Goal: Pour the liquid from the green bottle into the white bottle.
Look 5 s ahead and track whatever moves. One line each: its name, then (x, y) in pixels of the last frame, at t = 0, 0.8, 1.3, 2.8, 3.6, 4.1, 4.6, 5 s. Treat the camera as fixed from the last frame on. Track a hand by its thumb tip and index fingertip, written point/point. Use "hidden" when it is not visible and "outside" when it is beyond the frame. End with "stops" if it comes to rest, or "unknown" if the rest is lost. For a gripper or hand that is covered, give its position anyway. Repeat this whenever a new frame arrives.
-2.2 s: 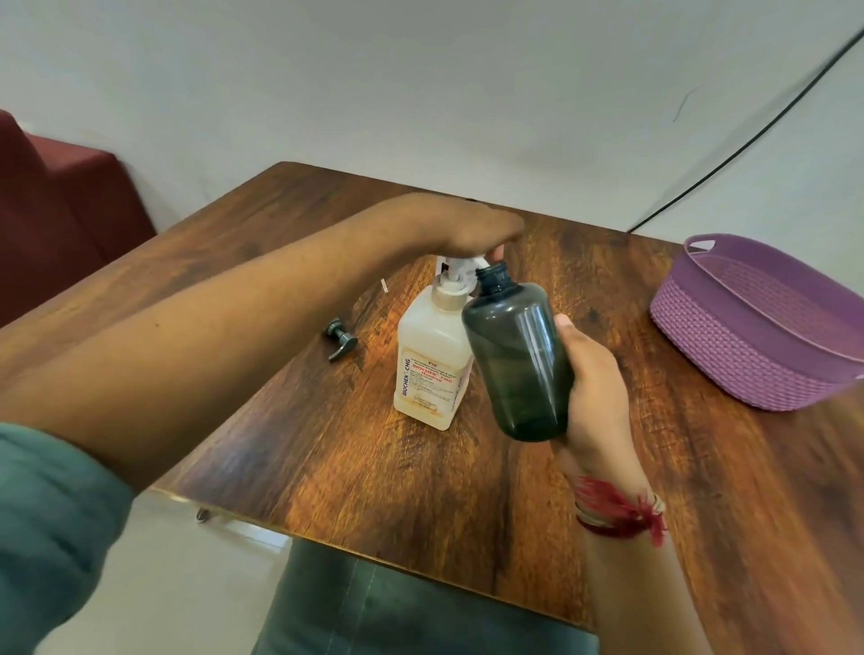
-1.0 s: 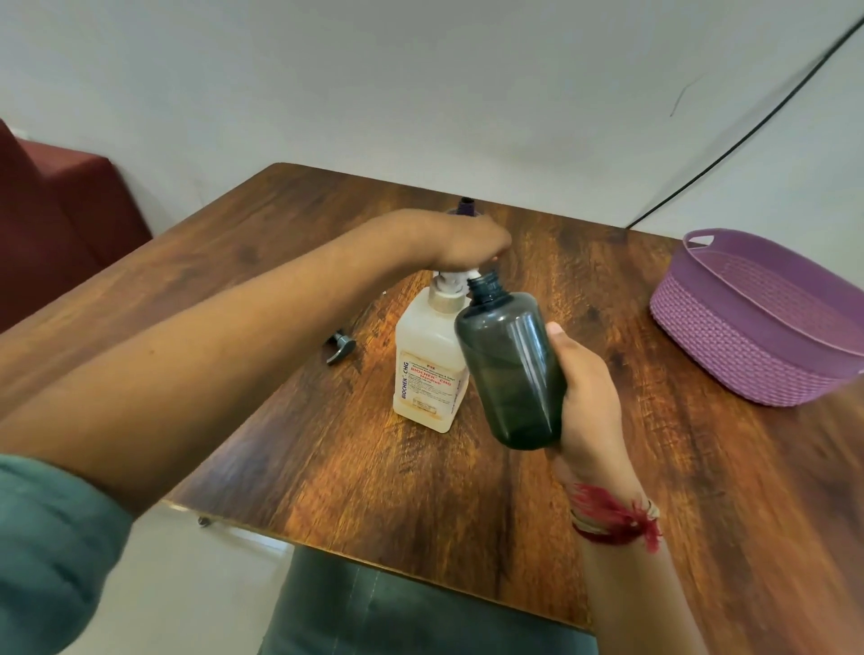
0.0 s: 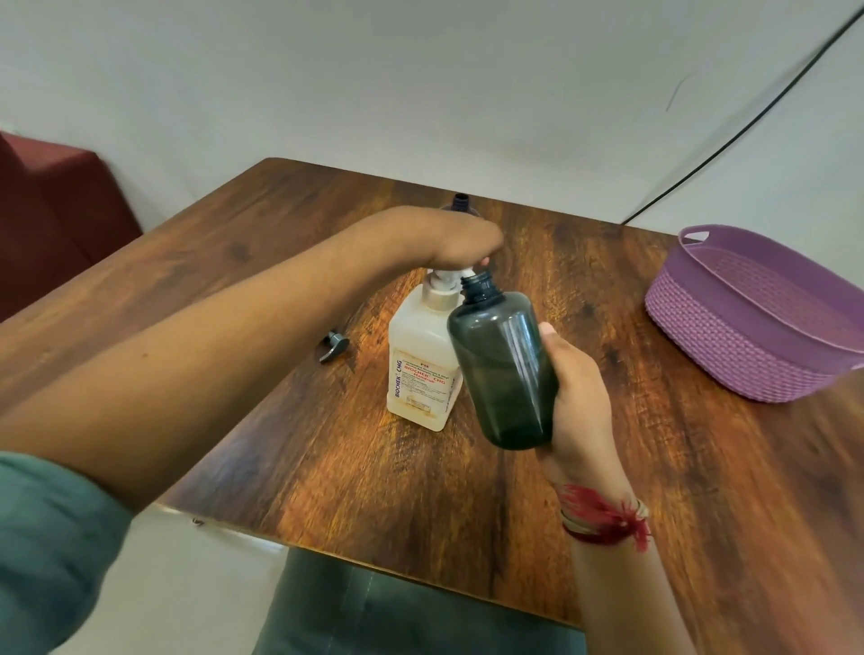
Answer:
left hand: (483, 249)/(478, 269) (489, 232)/(483, 254) (500, 245)/(495, 264) (504, 244)/(507, 274) (506, 244)/(507, 278) (504, 250)/(497, 287) stops

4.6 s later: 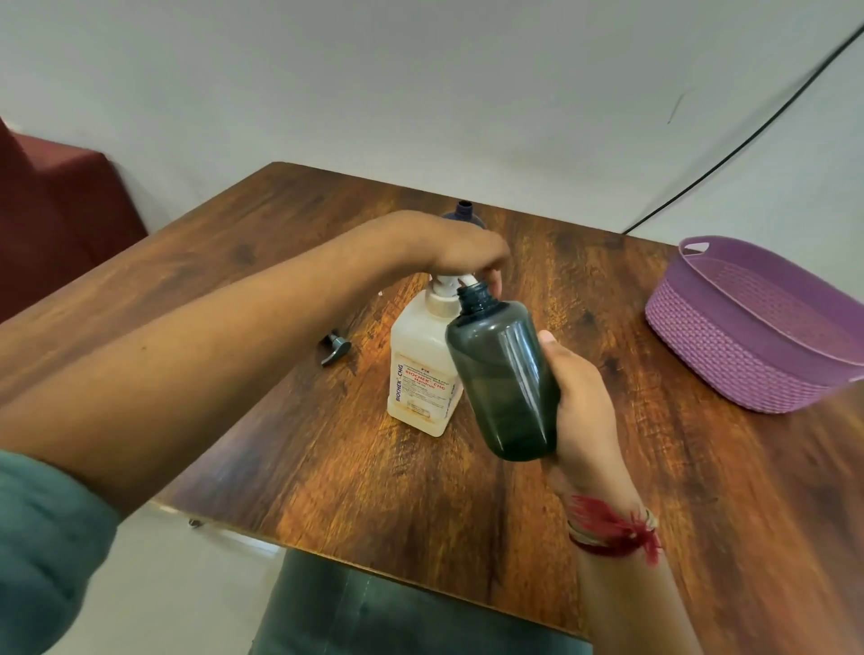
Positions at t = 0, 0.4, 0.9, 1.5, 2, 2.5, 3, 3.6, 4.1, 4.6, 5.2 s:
dark green translucent bottle: (504, 377) (502, 371) (501, 369) (501, 374) (501, 370) (501, 369) (504, 375) (543, 373) (557, 381) (547, 391) (571, 374)
white pump bottle with label: (425, 362) (425, 362) (425, 362) (425, 362) (425, 362) (425, 362) (425, 362) (425, 362) (432, 363) (440, 360) (520, 326)
left hand: (504, 257)/(500, 299) (508, 258)/(501, 296) (506, 253)/(499, 291) (501, 257)/(496, 296) (505, 241)/(503, 282) (505, 256)/(498, 290) (541, 206)/(528, 263) (471, 135)/(505, 175) (455, 410)/(402, 344) (467, 393)/(424, 326) (530, 355)/(503, 303)
right hand: (538, 326)/(500, 367) (537, 324)/(497, 355) (535, 327)/(501, 352) (536, 330)/(501, 359) (540, 323)/(498, 346) (541, 319)/(501, 351) (545, 334)/(501, 365) (579, 375)/(526, 323) (550, 387)/(554, 327) (515, 410)/(550, 331) (545, 392)/(578, 326)

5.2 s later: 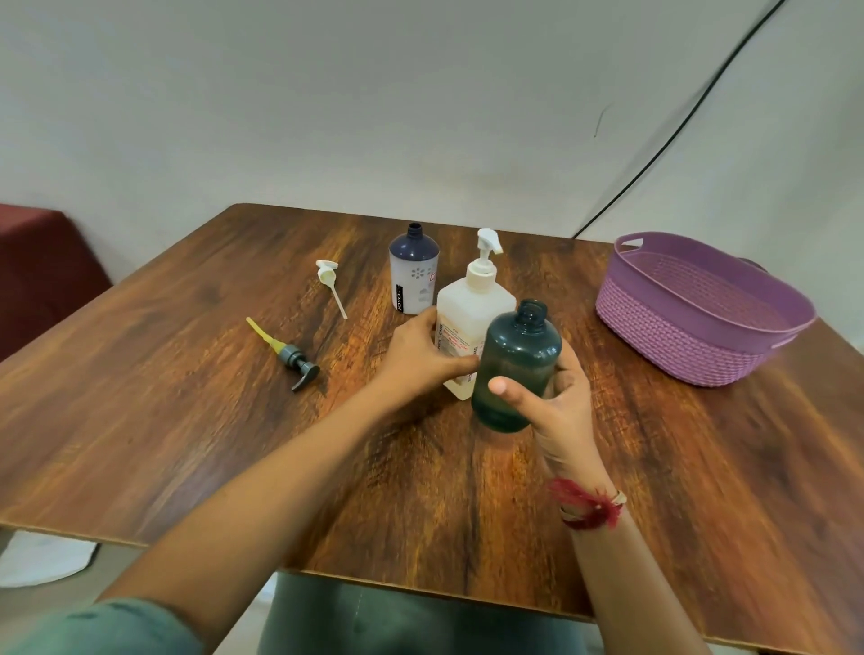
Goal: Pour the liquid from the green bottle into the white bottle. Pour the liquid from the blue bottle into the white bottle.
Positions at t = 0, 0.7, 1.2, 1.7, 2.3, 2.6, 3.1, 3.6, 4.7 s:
dark green translucent bottle: (516, 367) (489, 372) (400, 376) (374, 377) (345, 343) (333, 321) (322, 313) stops
white pump bottle with label: (473, 331) (481, 315) (475, 326) stops
blue bottle with flower pattern: (413, 271) (413, 271) (413, 271) (413, 271) (413, 271) (413, 271) (413, 271) (413, 271) (402, 324)
left hand: (485, 357)/(457, 312) (464, 350)/(450, 306) (387, 423)/(381, 342) (381, 407)/(372, 364) (366, 363)/(338, 322) (355, 339)/(327, 302) (343, 329)/(310, 289) (437, 277)/(386, 233) (426, 329)/(387, 274)
right hand: (491, 386)/(518, 324) (465, 392)/(496, 334) (368, 393)/(410, 337) (344, 403)/(380, 344) (396, 364)/(434, 318) (403, 365)/(430, 321) (423, 355)/(432, 322) (491, 323)/(543, 292) (445, 342)/(522, 290)

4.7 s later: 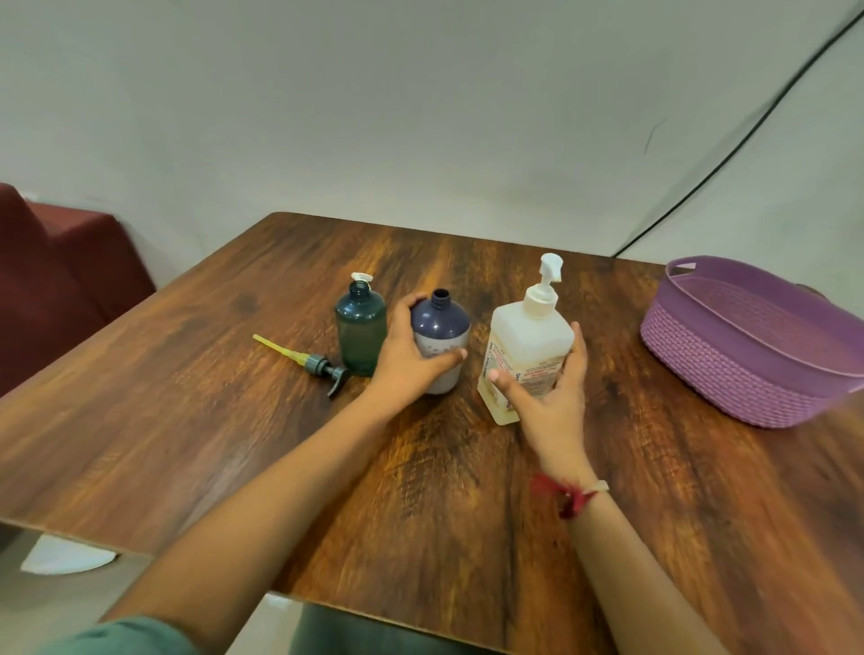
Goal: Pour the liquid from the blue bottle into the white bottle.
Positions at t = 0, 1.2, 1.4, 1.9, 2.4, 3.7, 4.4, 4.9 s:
white pump bottle with label: (524, 359) (558, 439) (558, 439) (558, 439) (556, 434) (544, 429) stops
blue bottle with flower pattern: (440, 346) (448, 421) (469, 439) (487, 445) (487, 437) (469, 380) (480, 379) (478, 354)
left hand: (465, 352)/(428, 293) (485, 437)/(435, 348) (509, 451)/(467, 354) (525, 459)/(491, 365) (519, 446)/(487, 363) (498, 367)/(502, 319) (515, 425)/(490, 317) (509, 390)/(488, 309)
right hand: (488, 370)/(571, 318) (648, 329)/(649, 282) (582, 243)/(539, 258) (557, 278)/(510, 284) (526, 313)/(535, 305) (544, 336)/(558, 323) (584, 335)/(561, 295) (542, 255)/(520, 270)

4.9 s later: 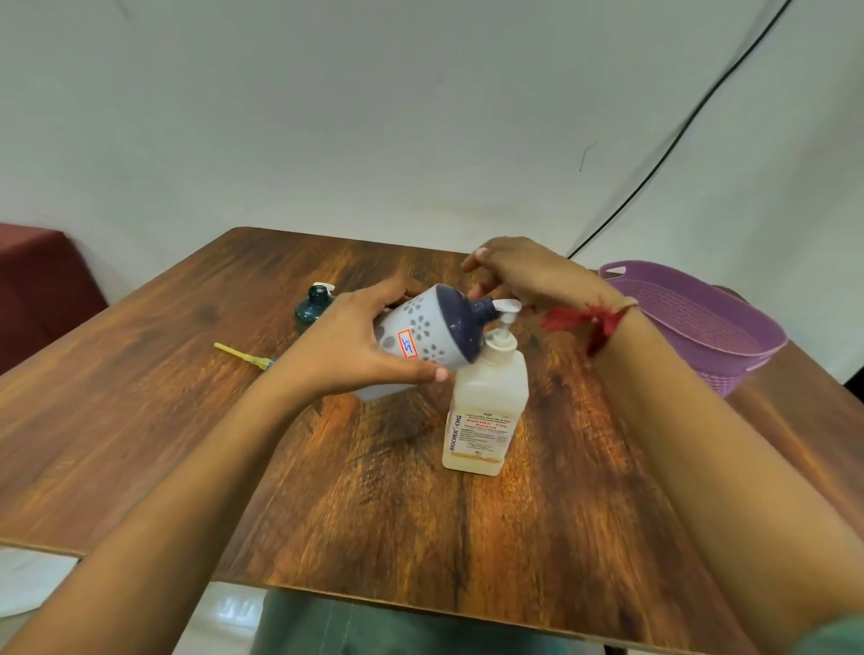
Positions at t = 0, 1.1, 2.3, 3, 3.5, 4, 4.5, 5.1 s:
left hand: (445, 365)/(430, 302) (429, 364)/(426, 313) (432, 359)/(424, 320) (431, 359)/(425, 320) (435, 366)/(429, 318) (434, 370)/(429, 318) (433, 369)/(430, 311) (425, 366)/(423, 318)
right hand: (477, 255)/(461, 270) (475, 305)/(439, 307) (480, 295)/(448, 301) (474, 302)/(439, 298) (482, 305)/(444, 286) (469, 299)/(441, 284) (477, 312)/(440, 281) (472, 296)/(442, 282)

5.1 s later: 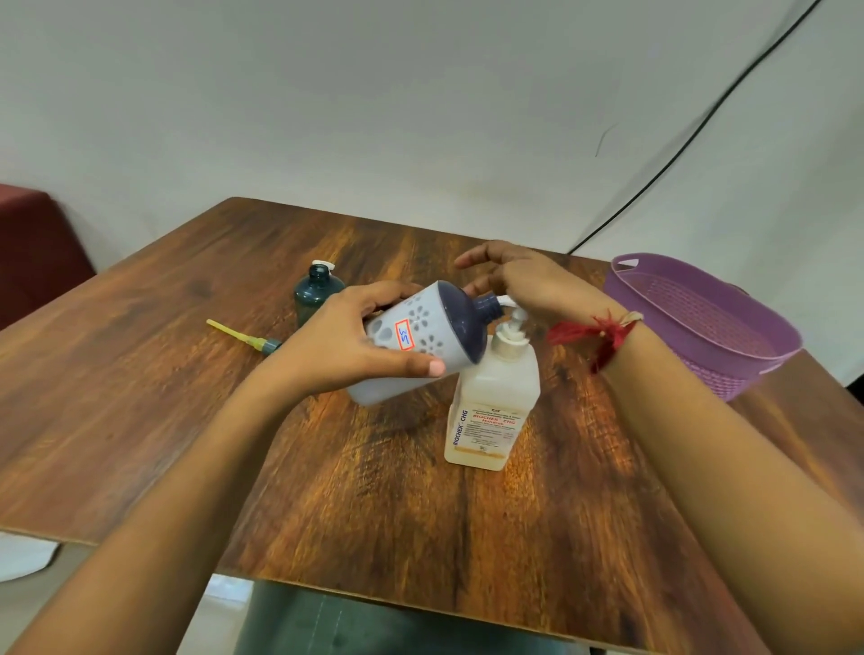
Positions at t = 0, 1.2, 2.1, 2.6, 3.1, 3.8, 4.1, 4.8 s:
right hand: (484, 285)/(453, 268) (498, 288)/(462, 271) (494, 297)/(459, 290) (496, 287)/(460, 289) (491, 285)/(456, 286) (490, 291)/(453, 292) (486, 284)/(450, 288) (487, 295)/(451, 295)

